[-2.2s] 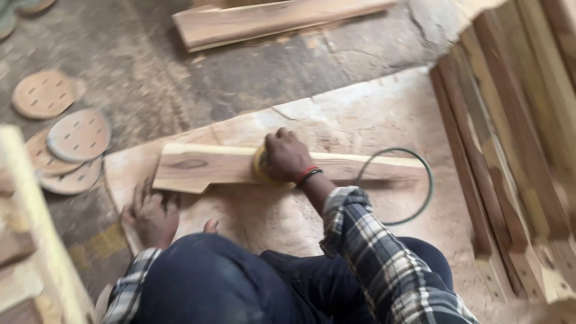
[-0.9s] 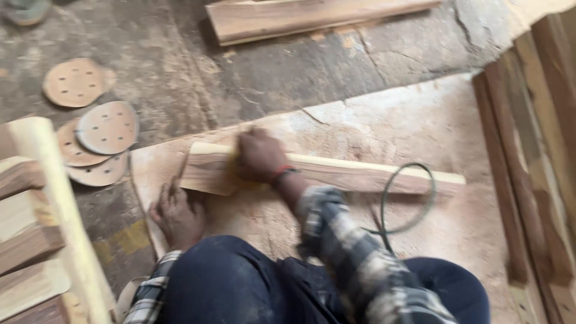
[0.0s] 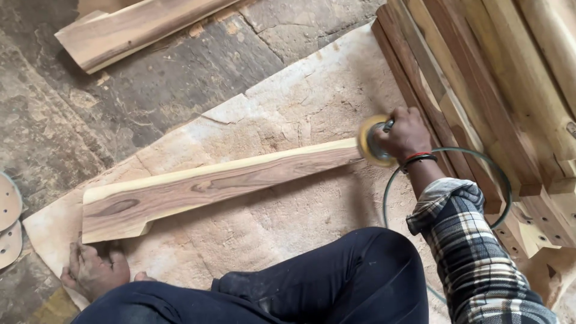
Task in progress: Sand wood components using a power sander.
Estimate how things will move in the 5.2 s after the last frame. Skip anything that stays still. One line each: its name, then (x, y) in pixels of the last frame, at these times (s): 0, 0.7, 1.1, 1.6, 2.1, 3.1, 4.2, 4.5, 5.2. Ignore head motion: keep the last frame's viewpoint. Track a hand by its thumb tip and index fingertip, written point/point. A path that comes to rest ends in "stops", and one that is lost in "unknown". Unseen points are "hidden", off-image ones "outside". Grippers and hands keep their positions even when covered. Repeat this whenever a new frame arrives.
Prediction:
yellow orbital power sander: (379, 140) (204, 186) (311, 151) (348, 146) (214, 183) (232, 177) (58, 224) (164, 185) (328, 156)
left hand: (115, 250)/(93, 252) (118, 249)/(91, 245) (116, 251)/(100, 252) (119, 253)/(94, 246) (118, 250)/(93, 242) (119, 252)/(99, 246) (101, 253)/(76, 243) (114, 253)/(96, 242) (112, 255)/(82, 239)
right hand: (376, 133)/(393, 122) (196, 186)/(207, 171) (309, 144)/(315, 132) (347, 130)/(357, 121) (210, 178)/(219, 160) (228, 178)/(238, 157) (45, 222)/(45, 201) (156, 180)/(164, 163) (323, 148)/(335, 137)

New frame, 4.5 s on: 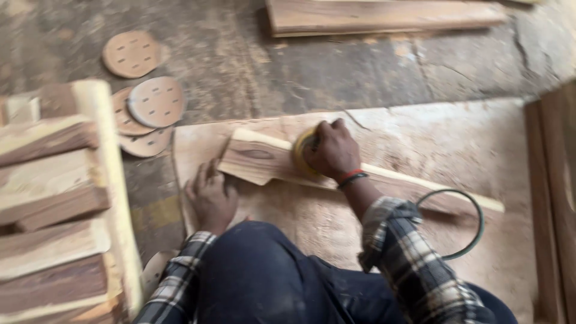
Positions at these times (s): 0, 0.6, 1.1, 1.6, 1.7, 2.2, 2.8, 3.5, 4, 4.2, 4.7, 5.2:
yellow orbital power sander: (311, 151) (445, 195) (324, 170) (461, 191) (490, 200) (502, 190) (494, 195) (353, 169) (495, 207) (457, 194) (293, 152) (259, 149)
left hand: (232, 185)/(222, 170) (231, 187)/(217, 162) (231, 187)/(217, 168) (214, 185)/(203, 184) (215, 186)/(203, 185) (210, 186)/(199, 186) (222, 184)/(207, 177) (232, 182)/(215, 171) (228, 186)/(211, 173) (227, 186)/(213, 173) (225, 185)/(211, 166) (227, 183)/(212, 161)
right hand: (309, 144)/(320, 133) (445, 185)/(460, 181) (323, 164)/(329, 155) (465, 185)/(475, 180) (492, 192)/(504, 188) (506, 181)/(527, 179) (496, 186)/(514, 184) (351, 168)/(360, 156) (500, 197)/(515, 196) (461, 183)/(474, 179) (288, 143)/(295, 134) (257, 143)/(263, 131)

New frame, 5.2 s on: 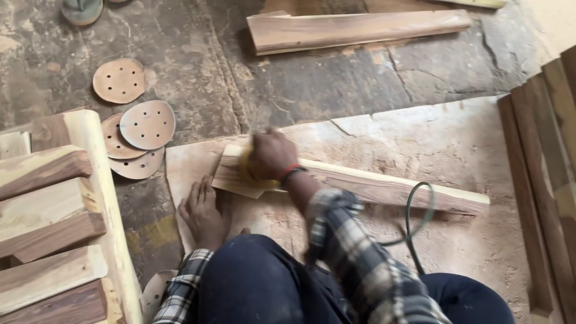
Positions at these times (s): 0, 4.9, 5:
yellow orbital power sander: (255, 164) (446, 202) (439, 198)
right hand: (252, 158)/(257, 147) (443, 191)/(462, 180) (437, 193)/(458, 180)

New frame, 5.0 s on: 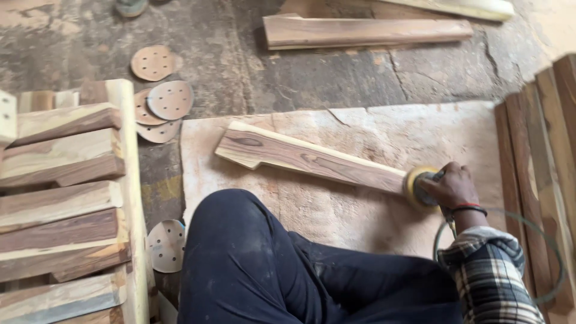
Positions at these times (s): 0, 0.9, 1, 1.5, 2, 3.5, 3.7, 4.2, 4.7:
yellow orbital power sander: (424, 187) (243, 127) (231, 126) (277, 147) (446, 191) (348, 160) (349, 164) (450, 197) (320, 159)
right hand: (421, 181)/(443, 172) (239, 127)/(248, 111) (224, 125)/(233, 109) (274, 150)/(284, 131) (446, 183)/(461, 177) (353, 155)/(363, 149) (354, 160)/(364, 153) (451, 187)/(470, 187) (323, 154)/(335, 145)

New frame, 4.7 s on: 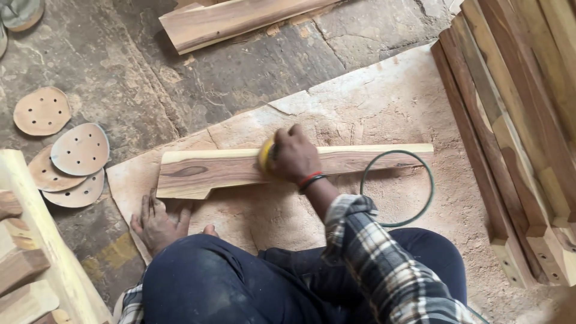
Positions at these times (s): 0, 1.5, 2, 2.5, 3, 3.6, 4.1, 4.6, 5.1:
yellow orbital power sander: (274, 157) (210, 166) (367, 157) (164, 191) (259, 153) (430, 157) (299, 176) (425, 160) (454, 183)
left hand: (191, 207)/(152, 194) (186, 209)/(154, 193) (185, 212)/(151, 197) (182, 214)/(150, 195) (180, 213)/(149, 198) (188, 205)/(192, 154) (199, 210)/(196, 151) (251, 190)/(236, 161) (277, 190)/(291, 140)
right hand: (275, 152)/(284, 138) (206, 161)/(213, 148) (355, 151)/(372, 139) (150, 188)/(159, 173) (251, 151)/(260, 133) (424, 147)/(439, 141) (300, 180)/(304, 150) (418, 166)/(442, 144) (448, 181)/(483, 169)

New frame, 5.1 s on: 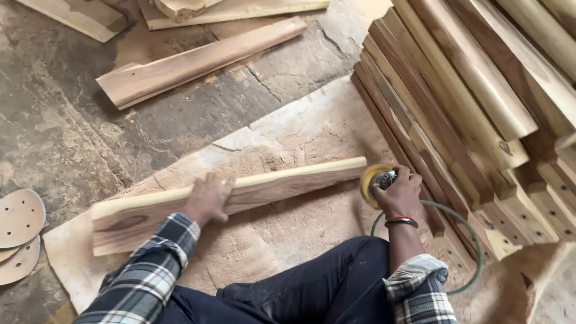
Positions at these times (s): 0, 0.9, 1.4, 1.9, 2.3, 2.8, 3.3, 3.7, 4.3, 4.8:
yellow orbital power sander: (380, 184) (337, 163) (334, 165) (333, 171) (333, 164) (339, 158) (336, 164) (338, 168) (338, 164) (353, 157)
tapered two-tone wooden plank: (236, 195) (214, 190) (203, 199) (208, 219) (205, 214) (202, 190) (198, 210) (203, 222) (201, 217) (210, 188)
left hand: (224, 220)/(232, 170) (267, 206)/(252, 182) (265, 203)/(255, 186) (262, 197)/(259, 196) (260, 192)/(257, 192) (269, 202)/(256, 181) (264, 198)/(259, 192) (266, 200)/(263, 194) (263, 193)/(258, 194) (269, 200)/(253, 180)
right hand: (374, 184)/(400, 168) (334, 173)/(347, 155) (332, 167)/(340, 150) (327, 163)/(328, 155) (330, 156)/(330, 150) (338, 163)/(347, 158) (336, 160)/(344, 153) (334, 158)/(340, 151) (333, 158)/(335, 150) (350, 162)/(359, 155)

